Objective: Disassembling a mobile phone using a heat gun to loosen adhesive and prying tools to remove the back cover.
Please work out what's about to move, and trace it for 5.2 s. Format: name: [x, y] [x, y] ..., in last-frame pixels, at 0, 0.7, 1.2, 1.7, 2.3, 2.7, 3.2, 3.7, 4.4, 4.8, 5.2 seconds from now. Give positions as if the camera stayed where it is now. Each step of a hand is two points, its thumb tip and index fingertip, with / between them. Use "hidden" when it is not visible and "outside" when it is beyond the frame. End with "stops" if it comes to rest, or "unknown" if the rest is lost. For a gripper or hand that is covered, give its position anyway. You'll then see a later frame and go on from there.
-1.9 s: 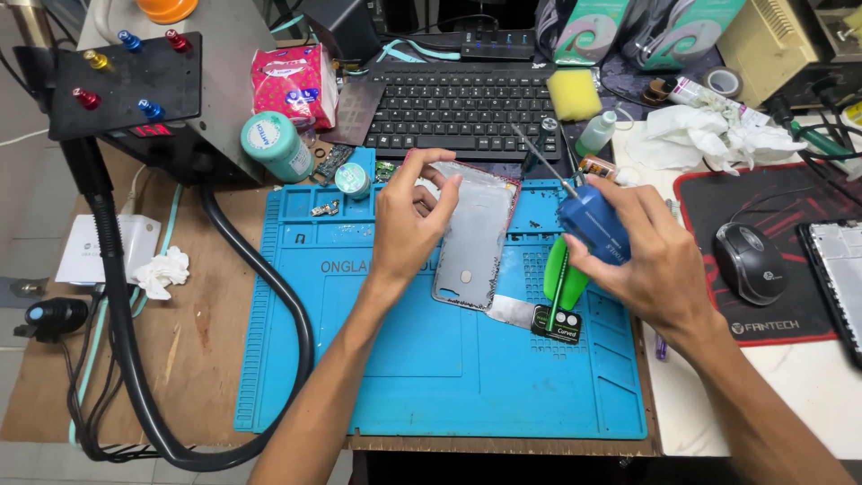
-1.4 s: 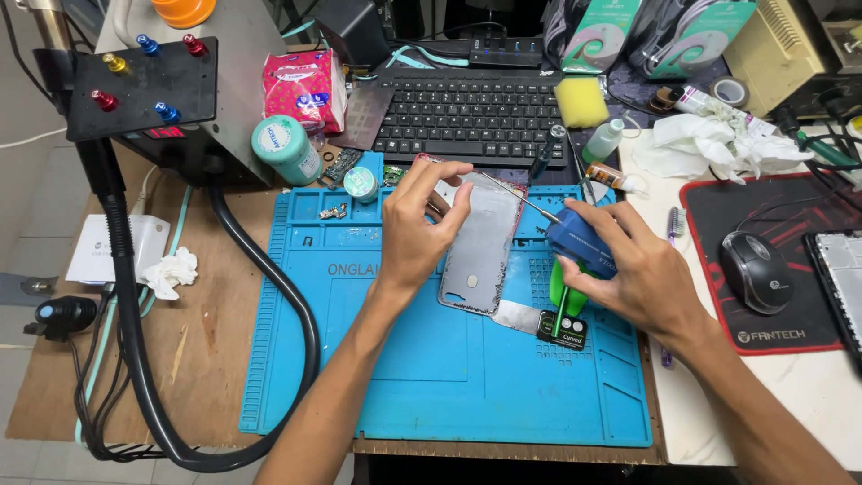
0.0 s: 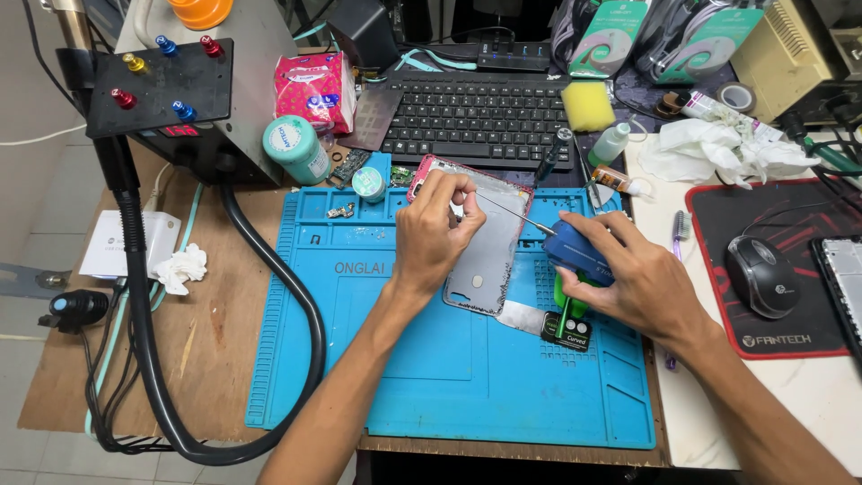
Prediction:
blue electric glue remover tool: [578, 251] [588, 251] [591, 251] [586, 253] [585, 260] [574, 286] [618, 252] [583, 269] [573, 278] [568, 281] [593, 256]
left hand: [467, 197]/[471, 200] [468, 203]/[473, 203] [478, 196]/[476, 201] [489, 220]/[471, 217] [480, 229]/[476, 233] [459, 273]/[452, 286] [267, 225]/[272, 235] [383, 236]/[385, 232] [361, 194]/[374, 202] [187, 207]/[188, 200] [92, 192]/[154, 169]
right hand: [563, 271]/[565, 214] [568, 275]/[570, 213] [575, 273]/[572, 217] [576, 275]/[569, 219] [568, 283]/[565, 228] [556, 312]/[550, 259] [588, 273]/[600, 223] [557, 292]/[559, 239] [553, 296]/[551, 249] [546, 308]/[544, 255] [571, 290]/[574, 220]

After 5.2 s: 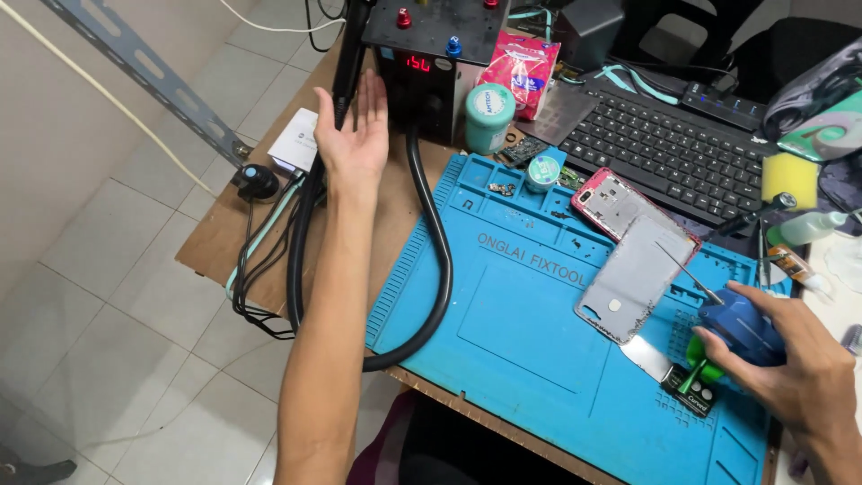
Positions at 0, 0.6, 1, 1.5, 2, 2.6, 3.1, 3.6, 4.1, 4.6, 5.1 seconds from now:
blue electric glue remover tool: [742, 327] [749, 327] [746, 323] [767, 318] [772, 308] [767, 303] [807, 325] stops
black heat gun with hose: [350, 47] [354, 42] [351, 25] [417, 44] [587, 160] [764, 172] [761, 149] [708, 98] [681, 53] [703, 92] [760, 167]
phone back cover with gray inner side: [636, 276] [636, 276] [636, 276] [636, 276] [636, 276] [636, 276] [636, 276] [636, 276] [667, 278] [738, 305] [666, 289]
left hand: [319, 87]/[356, 87] [329, 85]/[347, 79] [323, 82]/[341, 74] [329, 100]/[364, 71] [516, 128]/[525, 125] [744, 127]/[729, 107] [828, 65]/[755, 114] [783, 6]/[717, 75] outside/[681, 22] outside/[699, 51] [823, 103]/[758, 149]
right hand: [703, 351]/[740, 285] [707, 345]/[742, 280] [706, 350]/[738, 279] [727, 339]/[756, 281] [735, 318]/[765, 274] [726, 303]/[772, 263] [708, 307]/[732, 277] [681, 302]/[655, 292] [663, 300]/[688, 307] [765, 298]/[709, 268] [701, 288]/[749, 244]

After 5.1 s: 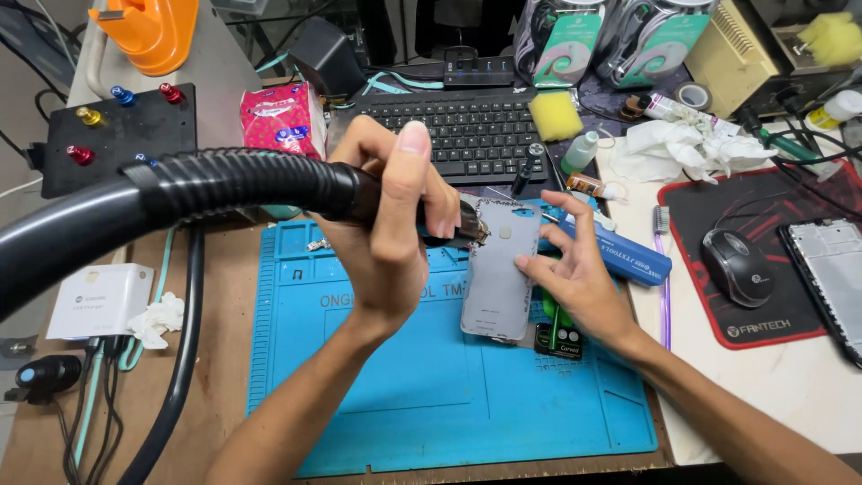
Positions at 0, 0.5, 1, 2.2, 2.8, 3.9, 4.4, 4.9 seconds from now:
black heat gun with hose: [407, 207] [430, 200] [418, 189] [431, 192] [421, 190] [420, 188] [423, 194] [417, 187]
left hand: [415, 134]/[405, 186] [459, 140]/[439, 215] [440, 126]/[440, 201] [456, 127]/[448, 206] [444, 129]/[439, 210] [437, 126]/[433, 203] [454, 130]/[440, 207] [435, 125]/[434, 200]
right hand: [522, 258]/[542, 197] [527, 251]/[540, 191] [522, 255]/[537, 187] [525, 253]/[536, 188] [523, 252]/[530, 192] [531, 243]/[535, 185] stops

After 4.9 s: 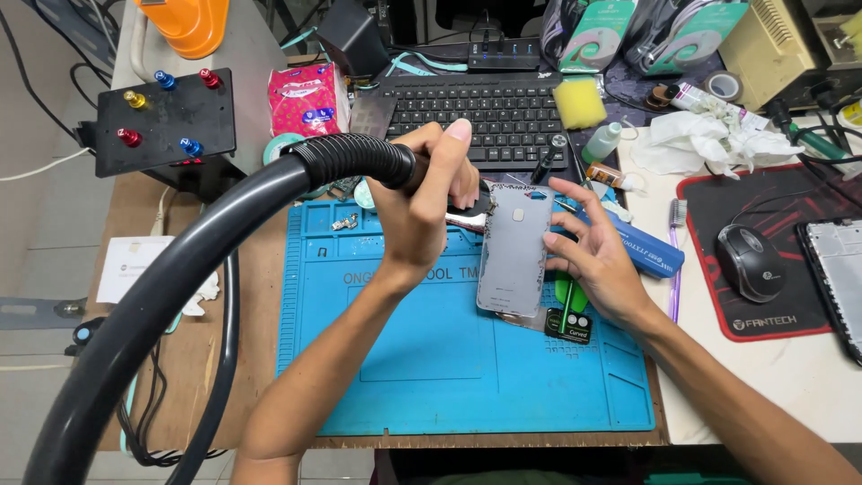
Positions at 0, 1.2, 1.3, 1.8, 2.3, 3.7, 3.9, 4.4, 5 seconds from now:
black heat gun with hose: [444, 183] [445, 181] [448, 184] [458, 194] [452, 187] [455, 192] [457, 191] [445, 182] [459, 199]
left hand: [465, 125]/[460, 196] [467, 122]/[460, 193] [472, 124]/[462, 196] [491, 132]/[470, 203] [479, 129]/[468, 201] [497, 136]/[470, 203] [493, 133]/[471, 204] [468, 123]/[461, 192] [503, 141]/[473, 209]

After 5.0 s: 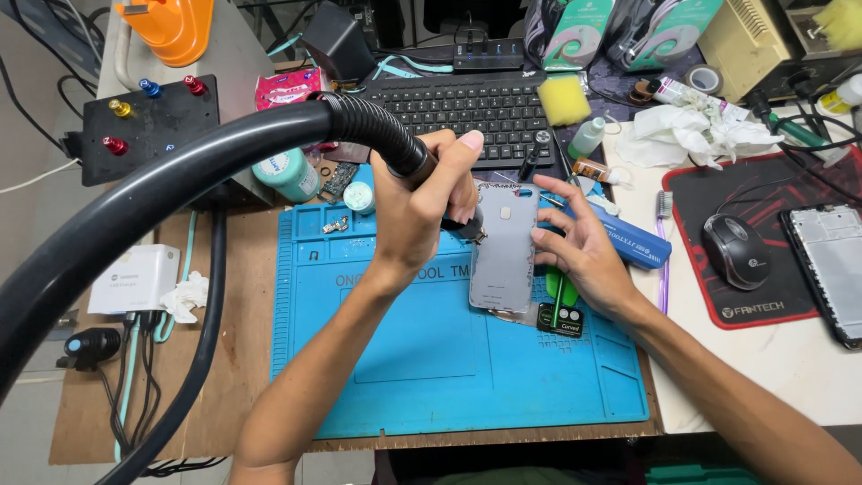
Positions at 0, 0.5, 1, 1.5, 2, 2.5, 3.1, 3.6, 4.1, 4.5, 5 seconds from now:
black heat gun with hose: [442, 195] [433, 181] [444, 194] [435, 183] [442, 191] [442, 186] [444, 198] [445, 187] [435, 195] [435, 177] [377, 163]
left hand: [482, 138]/[456, 205] [456, 123]/[450, 191] [487, 141]/[457, 207] [463, 128]/[454, 199] [474, 134]/[456, 205] [474, 133]/[461, 201] [486, 141]/[461, 211] [482, 135]/[462, 204] [467, 123]/[459, 204] [403, 123]/[454, 161] [323, 159]/[382, 143]
right hand: [533, 231]/[537, 175] [534, 233]/[537, 176] [534, 232]/[536, 176] [531, 233]/[534, 177] [534, 233]/[537, 177] [532, 233]/[535, 178] [533, 233]/[536, 178] [531, 234]/[535, 178] [529, 234]/[532, 177] [525, 243]/[517, 191] [482, 296]/[469, 278]

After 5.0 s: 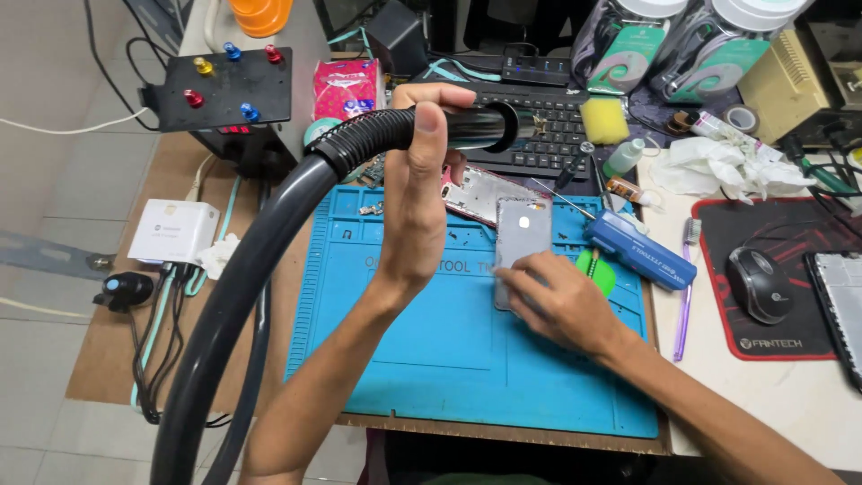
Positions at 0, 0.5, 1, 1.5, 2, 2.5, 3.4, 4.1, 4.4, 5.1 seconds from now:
blue electric glue remover tool: [638, 251] [638, 251] [638, 251] [638, 251] [638, 251] [638, 251] [638, 251] [638, 251] [618, 241] [621, 245]
black heat gun with hose: [461, 129] [148, 131] outside [66, 124] [154, 119] [164, 122] stops
phone back cover with gray inner side: [523, 253] [523, 253] [523, 253] [523, 253] [523, 253] [523, 253] [522, 253] [453, 185] [485, 173] [491, 155]
left hand: [427, 112]/[466, 114] [49, 188]/[90, 165] outside [31, 191]/[64, 176] [125, 164]/[150, 151] [151, 177]/[202, 174] [505, 285]/[467, 262] [441, 139]/[444, 150] [488, 152]/[480, 145] [501, 160]/[493, 147]
right hand: [510, 291]/[500, 271] [323, 345]/[301, 340] [276, 339]/[250, 350] [337, 343]/[344, 325] [361, 329]/[358, 312] [380, 348]/[377, 318] [524, 268]/[523, 241] [592, 234]/[604, 197] [593, 244]/[620, 207] [593, 259]/[616, 217]

